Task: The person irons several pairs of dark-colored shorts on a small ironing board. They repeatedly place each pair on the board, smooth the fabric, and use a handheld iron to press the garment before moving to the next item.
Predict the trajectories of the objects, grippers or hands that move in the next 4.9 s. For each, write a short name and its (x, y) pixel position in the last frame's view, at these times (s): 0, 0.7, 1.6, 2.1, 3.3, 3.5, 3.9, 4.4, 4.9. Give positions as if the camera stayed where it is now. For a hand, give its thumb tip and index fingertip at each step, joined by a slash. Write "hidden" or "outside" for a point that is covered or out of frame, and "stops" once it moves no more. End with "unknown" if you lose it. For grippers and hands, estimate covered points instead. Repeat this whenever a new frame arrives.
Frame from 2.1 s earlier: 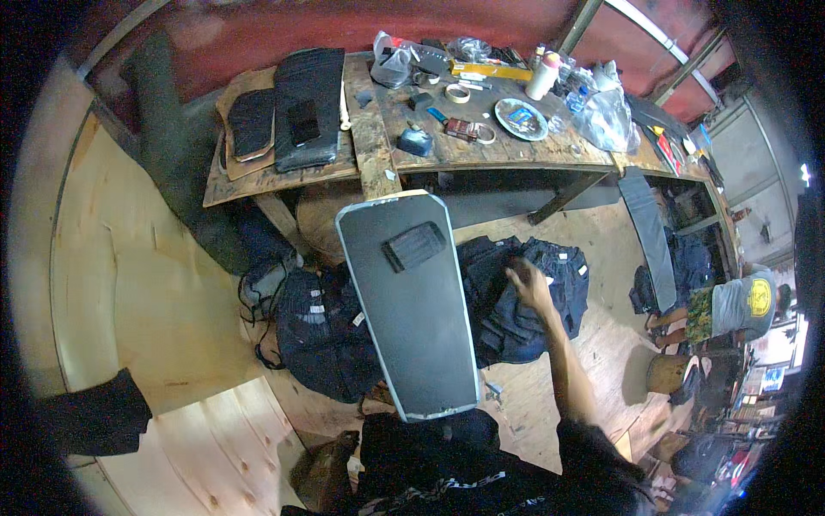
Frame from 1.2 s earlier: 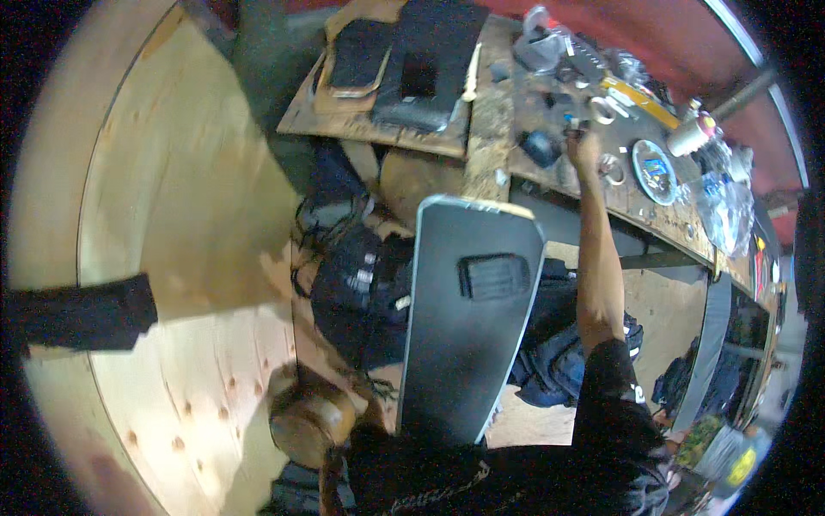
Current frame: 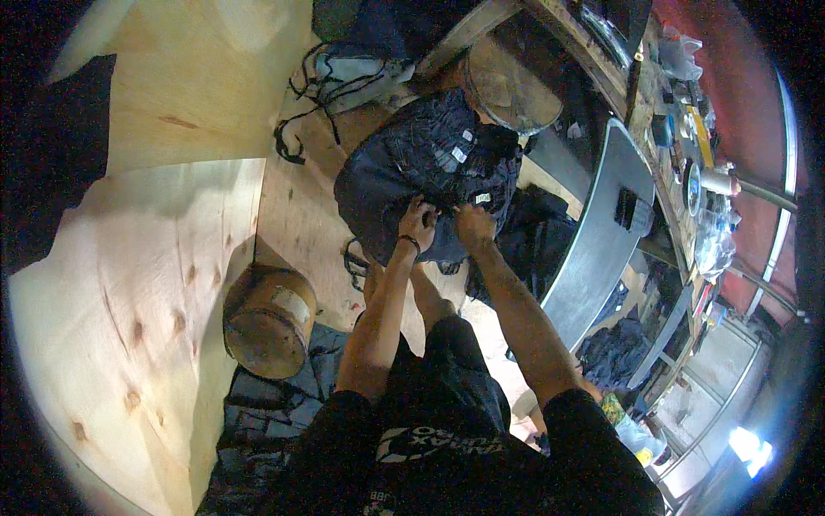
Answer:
black handheld pressing block: (633, 212) (633, 212) (633, 212) (635, 218) (614, 285) (582, 308) hidden hidden hidden
dark denim shorts with DIOR print: (419, 206) (419, 207) (425, 213) (386, 275) (556, 293) (552, 273) (580, 233) (584, 222) (584, 222)
dark denim shorts with white tags: (570, 292) (570, 292) (570, 292) (570, 292) (570, 292) (570, 292) (570, 292) (570, 292) (551, 270)
small thread snips: (455, 210) (450, 215) (670, 146) hidden hidden hidden hidden hidden hidden
left hand: (433, 212)/(432, 207) (430, 215)/(431, 212) (413, 223)/(414, 195) (422, 321)/(421, 296) (603, 280)/(611, 247) (580, 280)/(602, 239) (602, 221)/(631, 183) (622, 330)/(634, 311) (554, 268)/(574, 244)
right hand: (454, 213)/(463, 215) (456, 221)/(457, 215) (666, 142)/(671, 146) (618, 219)/(639, 203) (596, 284)/(614, 275) (581, 288)/(596, 275) (549, 292)/(584, 260) (601, 319)/(610, 323) (571, 263)/(578, 273)

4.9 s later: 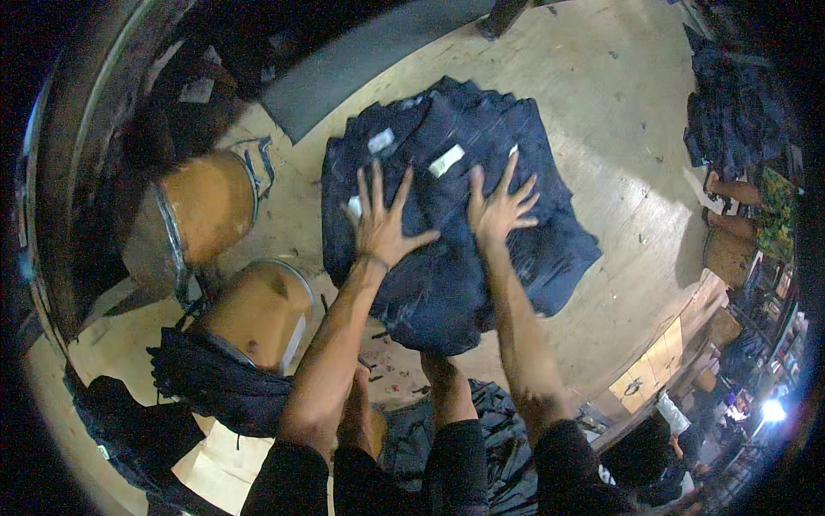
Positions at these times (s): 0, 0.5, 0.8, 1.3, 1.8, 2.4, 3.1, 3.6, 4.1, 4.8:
black handheld pressing block: hidden hidden hidden (295, 397) (285, 362) (252, 356) (266, 404) (335, 471) (320, 459) (283, 402)
dark denim shorts with DIOR print: (148, 432) (148, 432) (148, 432) (167, 445) (180, 434) (179, 422) (174, 414) (176, 413) (172, 413) (174, 406)
dark denim shorts with white tags: (464, 219) (453, 223) (429, 274) stops
left hand: (439, 241)/(413, 169) (504, 403)/(491, 369) outside (167, 462)/(130, 430) (127, 406)/(126, 382) (125, 394)/(70, 357) (116, 372)/(98, 347) (116, 370)/(95, 338) (110, 369)/(97, 345) (111, 365)/(98, 343)
right hand: (473, 174)/(519, 157) (498, 167)/(554, 134) (166, 486)/(122, 459) (249, 489)/(208, 485) (228, 482)/(180, 480) (170, 490)/(134, 475) (209, 489)/(172, 463) (255, 506)/(224, 492) (243, 512)/(218, 494) (234, 506)/(203, 488)

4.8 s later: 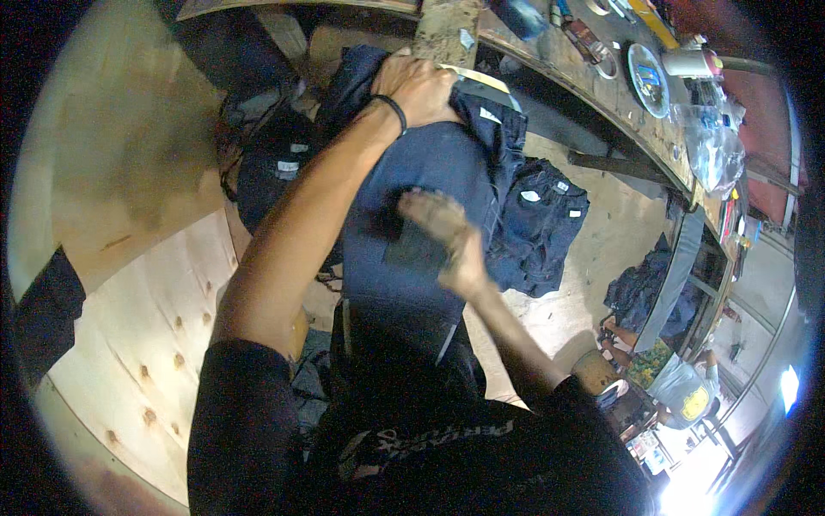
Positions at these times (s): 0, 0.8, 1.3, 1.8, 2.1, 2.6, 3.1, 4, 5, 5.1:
black handheld pressing block: (419, 243) (431, 206) (377, 289) (530, 146) (463, 176) (456, 299) (427, 283) (396, 332) (404, 240) (419, 192)
dark denim shorts with DIOR print: (419, 181) (407, 244) (436, 310) (434, 186) (432, 173) (438, 182) (434, 183) (427, 185) (425, 169) (424, 173)
left hand: (455, 117)/(439, 86) (367, 250)/(348, 229) (375, 289)/(337, 243) (478, 123)/(424, 31) (483, 120)/(433, 21) (485, 116)/(435, 20) unknown
right hand: (408, 295)/(385, 263) (445, 232)/(447, 194) (375, 274)/(384, 241) (494, 173)/(511, 129) (446, 226)/(433, 169) (448, 293)/(432, 258) (428, 317)/(404, 285) (399, 335)/(380, 297) (399, 239)/(367, 192) (403, 229)/(382, 179)

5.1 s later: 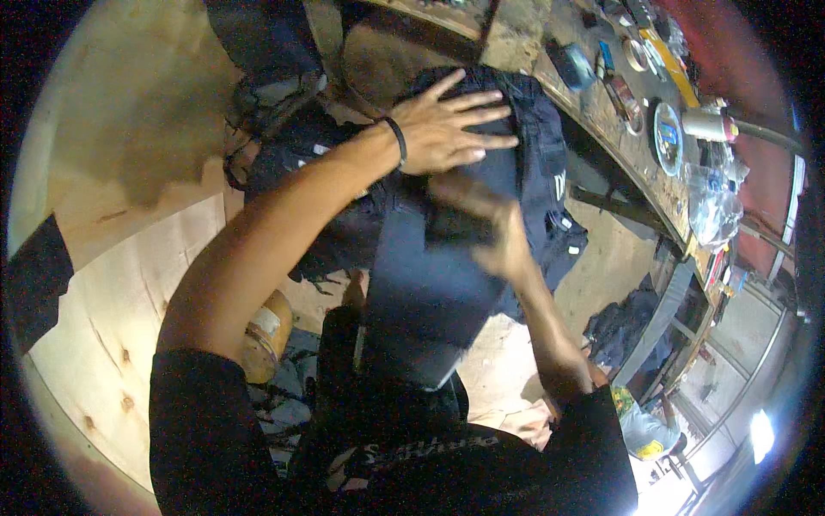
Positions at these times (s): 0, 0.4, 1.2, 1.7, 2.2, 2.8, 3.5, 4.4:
black handheld pressing block: (456, 224) (551, 178) (524, 251) (397, 349) (371, 339) (401, 317) (402, 373) (437, 324)
dark denim shorts with DIOR print: (464, 206) (451, 213) (429, 261) (390, 291) (439, 228) (440, 224) (442, 231) (453, 232)
left hand: (480, 154)/(514, 145) (445, 137)/(436, 90) (366, 291)/(352, 263) (351, 334)/(369, 297) (495, 234)/(560, 178) (517, 205)/(539, 141) (514, 167)/(503, 111) (506, 212)/(539, 135)
right hand: (434, 258)/(422, 205) (527, 175)/(575, 168) (501, 247)/(530, 239) (397, 351)/(422, 324) (396, 328)/(384, 288) (401, 328)/(387, 293) (392, 387)/(392, 349) (431, 355)/(416, 321)

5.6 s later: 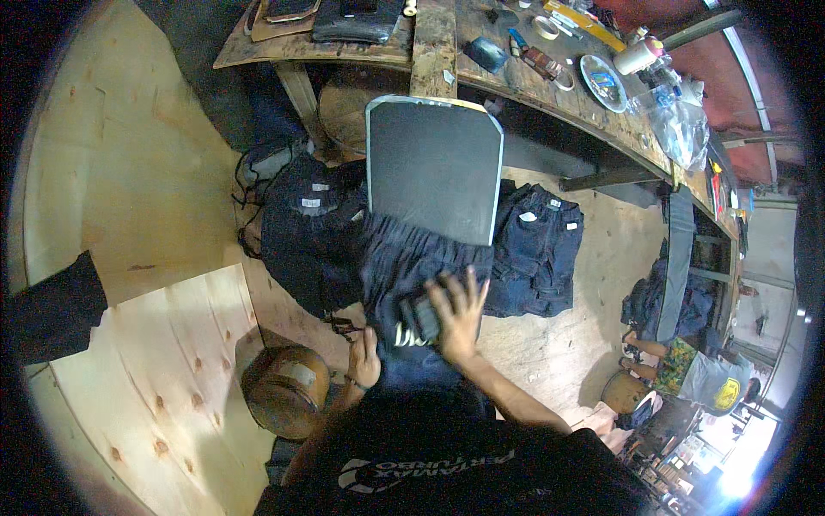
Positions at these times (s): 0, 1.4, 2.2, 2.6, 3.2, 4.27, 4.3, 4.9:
black handheld pressing block: (421, 315) (461, 149) (401, 321) (411, 283) (438, 221) (514, 186) (513, 197) (597, 362)
dark denim shorts with DIOR print: (419, 290) (409, 210) (433, 211) (436, 212) hidden (430, 205) (431, 210) (518, 332)
left hand: (377, 331)/(367, 314) (435, 186)/(405, 173) (447, 167)/(405, 87) (449, 163)/(406, 82) unknown
right hand: (435, 308)/(423, 281) (459, 169)/(480, 129) (424, 295)/(383, 273) (426, 300)/(387, 277) (437, 277)/(414, 249) (491, 178)/(502, 176) (490, 197)/(499, 191) (588, 353)/(593, 347)

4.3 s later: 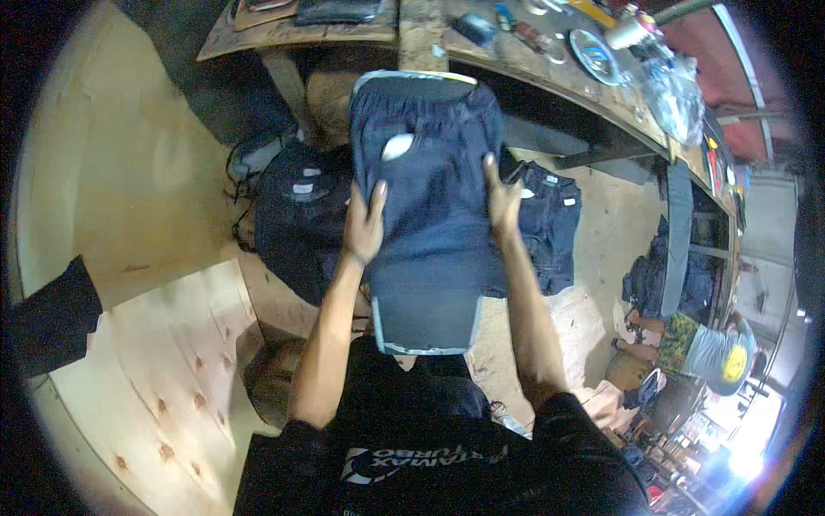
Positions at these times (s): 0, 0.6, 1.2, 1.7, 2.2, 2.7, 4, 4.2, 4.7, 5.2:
black handheld pressing block: (509, 165) (603, 334) (481, 341) (441, 372) (502, 199) (501, 179) (399, 278) (414, 197) (428, 293) (443, 309)
dark denim shorts with DIOR print: (425, 187) (520, 307) (533, 226) stops
dark denim shorts with white label: (303, 222) (303, 222) (313, 221) (391, 356) (429, 272) (418, 199) (419, 166) (422, 163) (425, 168) (427, 171)
left hand: (380, 184)/(360, 168) (528, 315)/(524, 259) (327, 218)/(321, 200) (404, 392)/(401, 385) (443, 182)/(436, 166) (470, 143)/(458, 99) (453, 139)/(440, 75) (450, 136)/(439, 76) (445, 133)/(436, 75) (441, 131)/(434, 74)
right hand: (486, 165)/(494, 160) (594, 324)/(598, 319) (472, 340)/(482, 322) (454, 383)/(434, 363) (487, 198)/(520, 173) (481, 182)/(503, 165) (410, 266)/(375, 235) (415, 267)/(387, 245) (431, 243)/(407, 210) (442, 293)/(421, 260)

